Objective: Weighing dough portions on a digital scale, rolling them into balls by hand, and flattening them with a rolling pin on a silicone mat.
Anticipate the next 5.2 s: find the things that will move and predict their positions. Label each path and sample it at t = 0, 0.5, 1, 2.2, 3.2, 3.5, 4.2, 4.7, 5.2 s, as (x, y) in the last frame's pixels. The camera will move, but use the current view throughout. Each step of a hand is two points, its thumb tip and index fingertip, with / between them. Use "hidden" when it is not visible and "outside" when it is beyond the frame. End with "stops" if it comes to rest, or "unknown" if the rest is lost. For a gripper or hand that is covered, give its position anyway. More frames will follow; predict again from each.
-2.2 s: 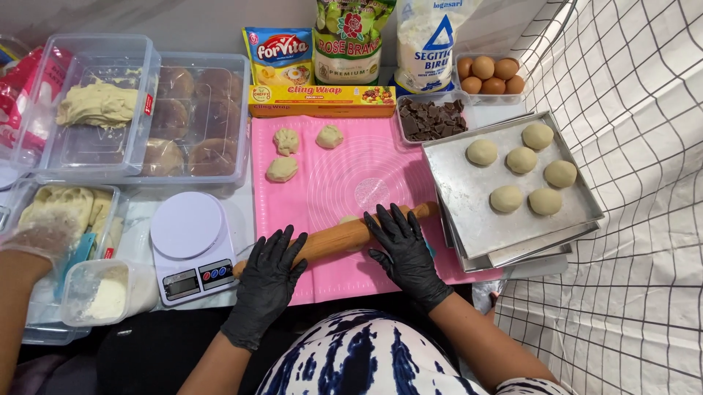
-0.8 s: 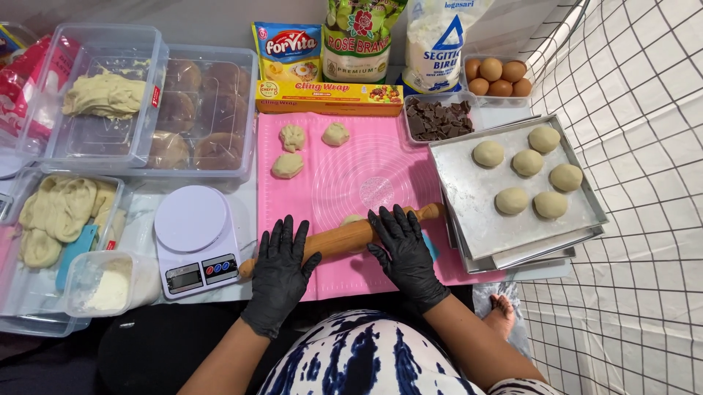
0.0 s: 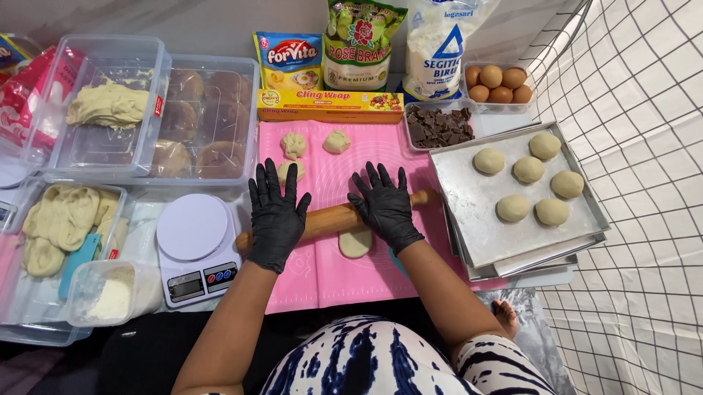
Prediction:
wooden rolling pin: (333, 219) (337, 227) (346, 248) (342, 235) (343, 235) (347, 249) (348, 253) (340, 228) (341, 224)
left hand: (309, 194)/(294, 164) (314, 218)/(307, 189) (323, 265)/(323, 231) (326, 240)/(314, 204) (328, 242)/(319, 204) (331, 276)/(329, 238) (330, 285)/(325, 250) (321, 220)/(310, 185) (323, 214)/(311, 182)
right hand: (351, 198)/(353, 177) (354, 221)/(354, 187) (368, 264)/(367, 228) (363, 236)/(364, 204) (357, 242)/(362, 203) (366, 270)/(370, 231) (376, 269)/(374, 239) (353, 223)/(359, 188) (352, 215)/(356, 182)

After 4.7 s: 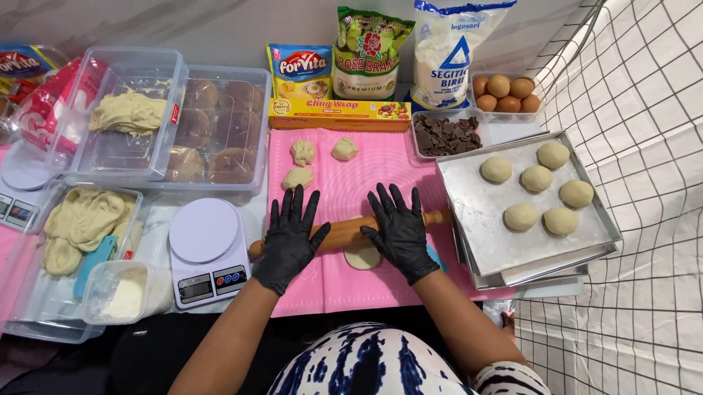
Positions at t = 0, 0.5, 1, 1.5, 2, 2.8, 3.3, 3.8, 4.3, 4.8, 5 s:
wooden rolling pin: (347, 234) (348, 230) (355, 256) (359, 267) (353, 244) (350, 231) (357, 257) (360, 269) (354, 273) (300, 208) (241, 171)
left hand: (329, 225)/(319, 191) (331, 220)/(319, 188) (337, 280)/(330, 244) (336, 306)/(332, 271) (334, 252)/(326, 214) (333, 226)/(322, 191) (338, 288)/(332, 248) (318, 298)/(319, 253) (320, 291)/(329, 258) (273, 275)/(259, 237) (254, 223)/(223, 208)
right hand: (360, 229)/(367, 194) (359, 222)/(364, 188) (377, 277)/(381, 237) (386, 295)/(387, 262) (369, 248)/(373, 212) (360, 224)/(365, 188) (373, 285)/(383, 243) (390, 296)/(387, 262) (406, 289)/(407, 254) (413, 275)/(420, 236) (404, 276)/(409, 230)

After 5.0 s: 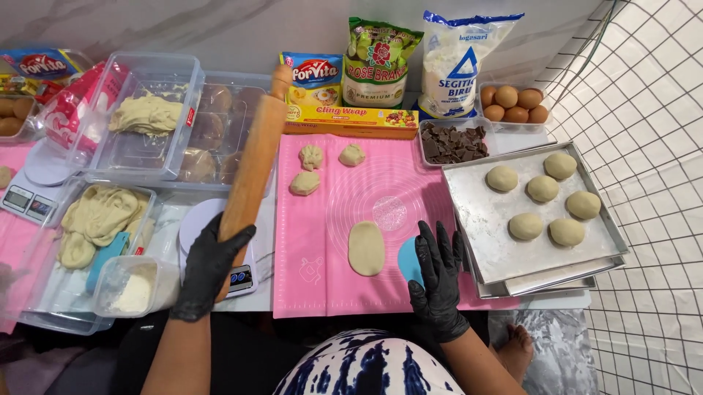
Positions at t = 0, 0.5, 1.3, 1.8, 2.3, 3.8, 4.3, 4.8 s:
wooden rolling pin: (253, 173) (219, 134) (202, 140) stops
left hand: (264, 224)/(234, 209) (229, 164)/(217, 172) (271, 185)/(252, 162) (380, 272)/(379, 255) (387, 299)/(386, 300) (334, 260)/(336, 243) stops
right hand: (409, 280)/(415, 235) (418, 281)/(424, 239) (467, 220)/(447, 182) (420, 190)/(405, 164) (409, 196)/(375, 161) (470, 138)/(474, 140) (451, 152)/(466, 148) (456, 158)/(467, 151)

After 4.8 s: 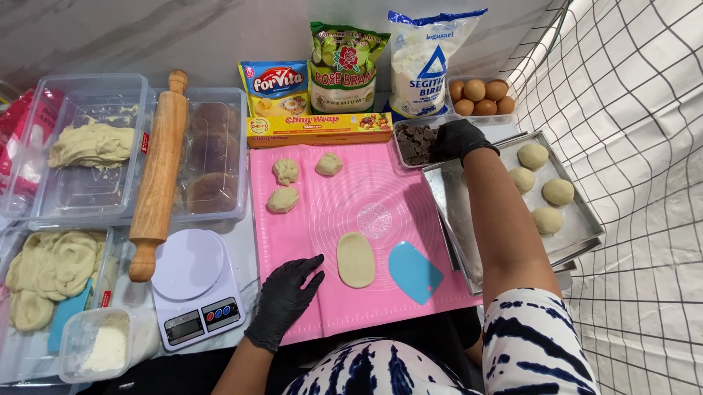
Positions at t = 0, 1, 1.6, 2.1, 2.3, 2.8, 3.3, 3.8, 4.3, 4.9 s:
small bunch of chocolate pieces: (436, 147) (377, 250) (355, 251) (357, 252) (359, 257) (361, 254) (356, 253) stops
right hand: (431, 155)/(440, 147) (380, 258)/(374, 245) (351, 253)/(352, 243) (365, 263)/(360, 249) (355, 269)/(352, 251) (354, 275)/(361, 246) (351, 268)/(354, 248) (353, 271)/(345, 253) (351, 268)/(353, 248) (345, 268)/(348, 248)

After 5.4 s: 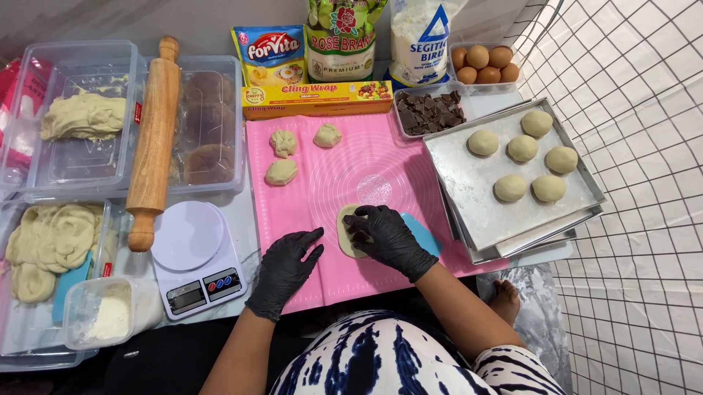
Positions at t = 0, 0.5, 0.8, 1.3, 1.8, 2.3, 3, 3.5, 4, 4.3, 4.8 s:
left hand: (322, 248)/(323, 230) (321, 249)/(323, 231) (321, 247)/(323, 230) (322, 247)/(324, 230) (354, 266)/(333, 216) (363, 278)/(326, 216) (363, 280)/(328, 216) (366, 268)/(342, 210) (347, 243)/(350, 221) (346, 234)/(346, 225) (347, 237)/(354, 220)
right hand: (352, 243)/(351, 219) (349, 243)/(349, 214) (364, 232)/(356, 224) (354, 235)/(351, 229) (357, 261)/(362, 249) (357, 244)/(367, 241) (356, 219)/(353, 212) (350, 223)/(346, 216) (358, 227)/(358, 225) (353, 219)/(358, 218) (353, 218)/(347, 191)

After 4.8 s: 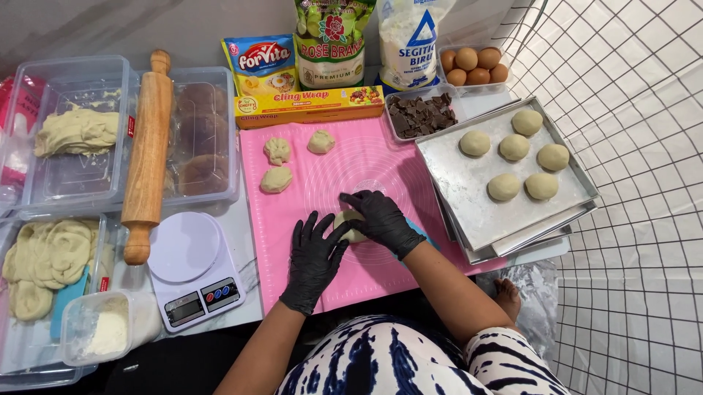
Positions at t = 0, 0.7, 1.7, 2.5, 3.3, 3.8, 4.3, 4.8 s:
left hand: (343, 243)/(350, 225) (343, 242)/(346, 227) (347, 248)/(357, 235) (349, 250)/(360, 238) (349, 251)/(358, 239) (339, 240)/(336, 229) (333, 247)/(325, 216) (329, 248)/(321, 213)
right hand: (349, 223)/(342, 197) (350, 224)/(347, 219) (368, 233)/(367, 221) (374, 228)/(374, 220) (353, 235)/(355, 218) (351, 236)/(346, 222) (339, 237)/(333, 221) (343, 234)/(339, 228)

